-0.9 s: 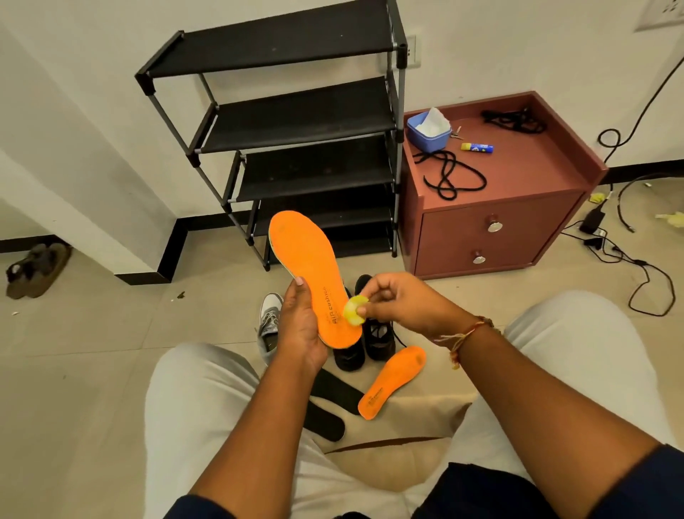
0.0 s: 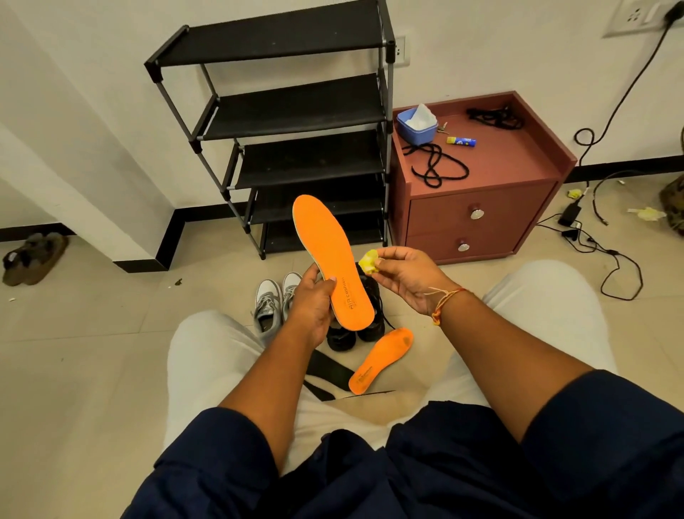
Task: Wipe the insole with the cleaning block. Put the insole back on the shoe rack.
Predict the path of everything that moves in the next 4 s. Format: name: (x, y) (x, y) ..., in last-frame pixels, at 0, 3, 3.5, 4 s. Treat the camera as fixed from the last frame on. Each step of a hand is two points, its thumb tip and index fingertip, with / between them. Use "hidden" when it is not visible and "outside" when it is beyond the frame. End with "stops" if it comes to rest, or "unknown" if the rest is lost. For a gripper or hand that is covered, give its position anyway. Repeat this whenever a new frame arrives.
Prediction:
orange insole: (333, 260) (380, 343) (386, 352) (381, 322)
orange insole: (381, 360) hidden hidden (418, 321)
left hand: (336, 278)/(333, 260) (372, 371)/(365, 369) (375, 378)/(370, 379) (371, 340)/(366, 337)

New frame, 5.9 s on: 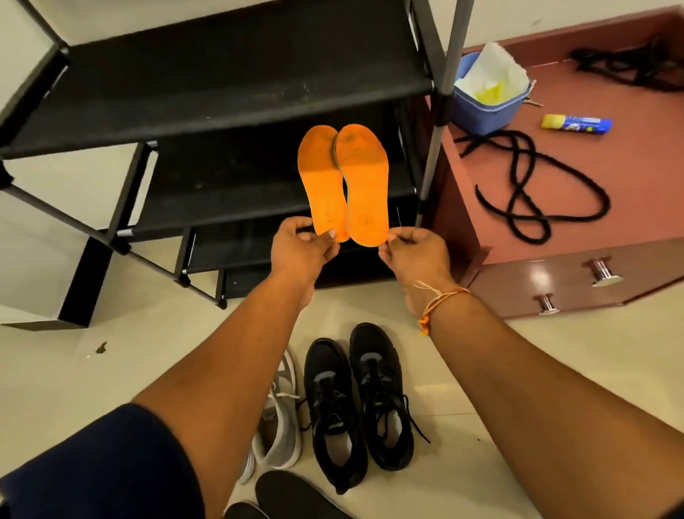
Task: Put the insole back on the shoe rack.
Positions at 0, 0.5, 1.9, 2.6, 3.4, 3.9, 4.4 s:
orange insole: (323, 184) (323, 177) (326, 178) (323, 169) (335, 224) stops
orange insole: (364, 184) (357, 167) (379, 166) (371, 166) (385, 221) stops
black insole: (244, 512) (244, 512) (244, 512) (244, 512) (244, 512) outside outside
left hand: (331, 232)/(316, 222) (334, 228)/(318, 219) (344, 234)/(338, 225) (338, 229)/(339, 216) (288, 374)/(293, 383) unknown
right hand: (391, 238)/(386, 232) (376, 232)/(388, 202) (372, 227)/(387, 206) (361, 237)/(371, 209) (321, 374)/(328, 384) outside/(357, 518) outside/(363, 515)

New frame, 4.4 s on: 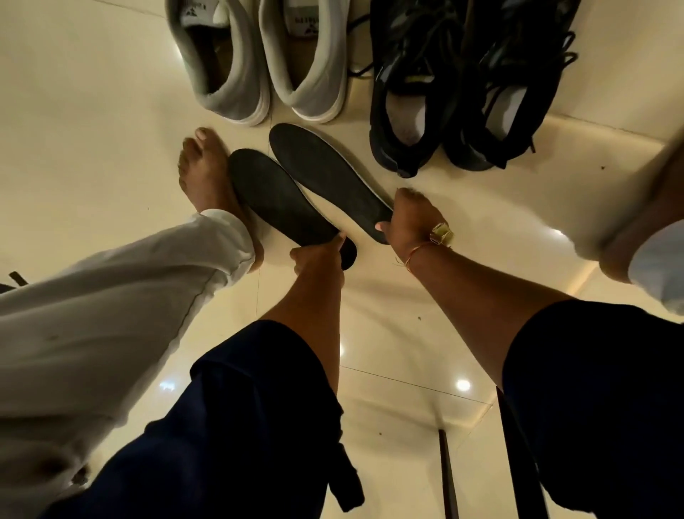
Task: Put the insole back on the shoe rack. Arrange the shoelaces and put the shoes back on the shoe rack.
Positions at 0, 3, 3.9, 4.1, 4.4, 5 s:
black sneaker: (513, 70) (513, 70) outside hidden hidden hidden
left hand: (342, 230)/(311, 255) (420, 154)/(407, 142) outside unknown
right hand: (379, 223)/(402, 199) (527, 142)/(522, 154) outside unknown

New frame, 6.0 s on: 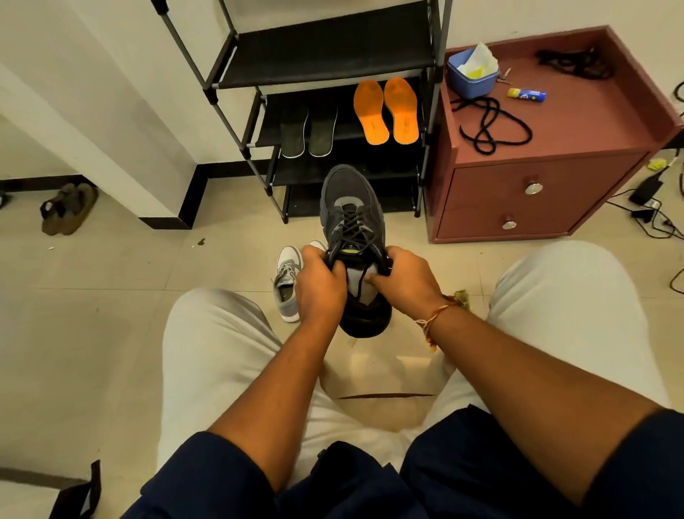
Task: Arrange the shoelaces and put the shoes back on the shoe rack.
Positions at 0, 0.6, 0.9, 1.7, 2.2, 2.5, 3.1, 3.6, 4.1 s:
black sneaker: (355, 244) (366, 242) (369, 249) (363, 245) (358, 259) (359, 254) (360, 267) (354, 259) (352, 265)
left hand: (334, 258)/(325, 257) (348, 244)/(343, 256) (292, 225)/(302, 238) (373, 252)/(353, 225) (340, 264)/(342, 245) (343, 259)/(341, 233) (346, 255)/(341, 234) (329, 255)/(328, 234) (332, 258)/(330, 236)
right hand: (368, 274)/(375, 257) (395, 253)/(392, 248) (400, 258)/(396, 252) (388, 254)/(388, 242) (360, 267)/(366, 249) (367, 250)/(364, 248) (359, 251)/(362, 245) (372, 252)/(377, 258) (366, 246)/(365, 241)

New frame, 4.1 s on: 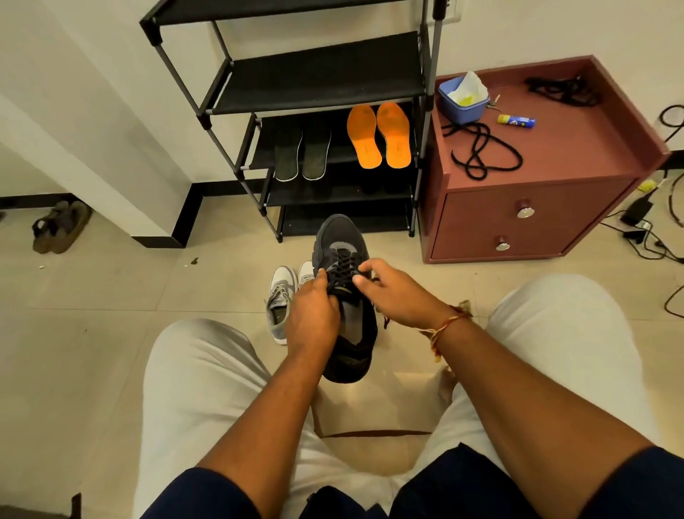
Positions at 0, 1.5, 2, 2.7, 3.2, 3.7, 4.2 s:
black sneaker: (344, 294) (374, 290) (370, 285) (376, 273) (367, 277) (370, 269) (339, 252)
left hand: (323, 289)/(321, 266) (328, 245)/(331, 231) (336, 205)/(329, 184) (376, 302)/(374, 297) (344, 270)/(349, 262) (350, 281)/(341, 268) (336, 287)/(332, 277)
right hand: (357, 278)/(356, 273) (386, 274)/(379, 241) (379, 273)/(377, 240) (382, 265)/(379, 233) (373, 268)/(370, 234) (378, 262)/(376, 230) (360, 266)/(369, 248)

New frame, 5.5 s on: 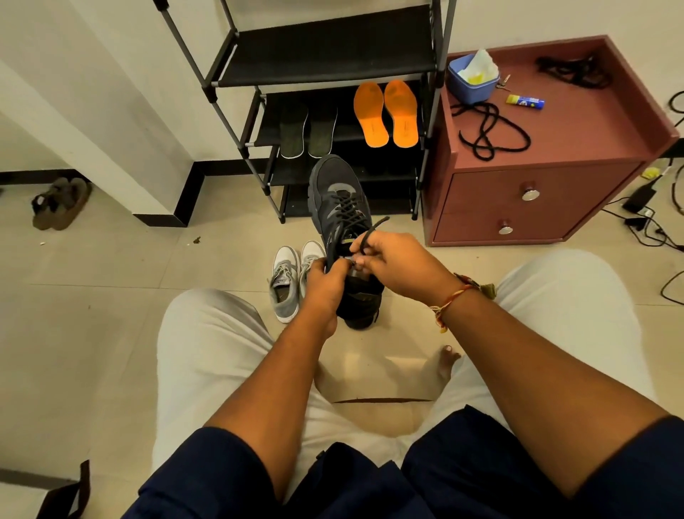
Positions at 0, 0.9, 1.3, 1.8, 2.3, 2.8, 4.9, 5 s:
black sneaker: (345, 233) (345, 232) (348, 231) (338, 232) (344, 230) (347, 179) hidden hidden
black sneaker: (362, 318) (362, 318) (362, 318) (362, 318) (362, 318) (362, 318) (362, 318) (353, 270)
left hand: (350, 261)/(346, 256) (349, 263)/(345, 255) (354, 259)/(346, 254) (350, 255)/(344, 255) (352, 254)/(343, 252) (347, 203)/(356, 209) (353, 298)/(348, 307) (354, 298)/(345, 304)
right hand: (358, 256)/(351, 252) (387, 219)/(394, 206) (376, 236)/(371, 232) (368, 247)/(372, 238) (372, 238)/(373, 235) (369, 212)/(373, 202) (366, 293)/(370, 306) (363, 288)/(370, 299)

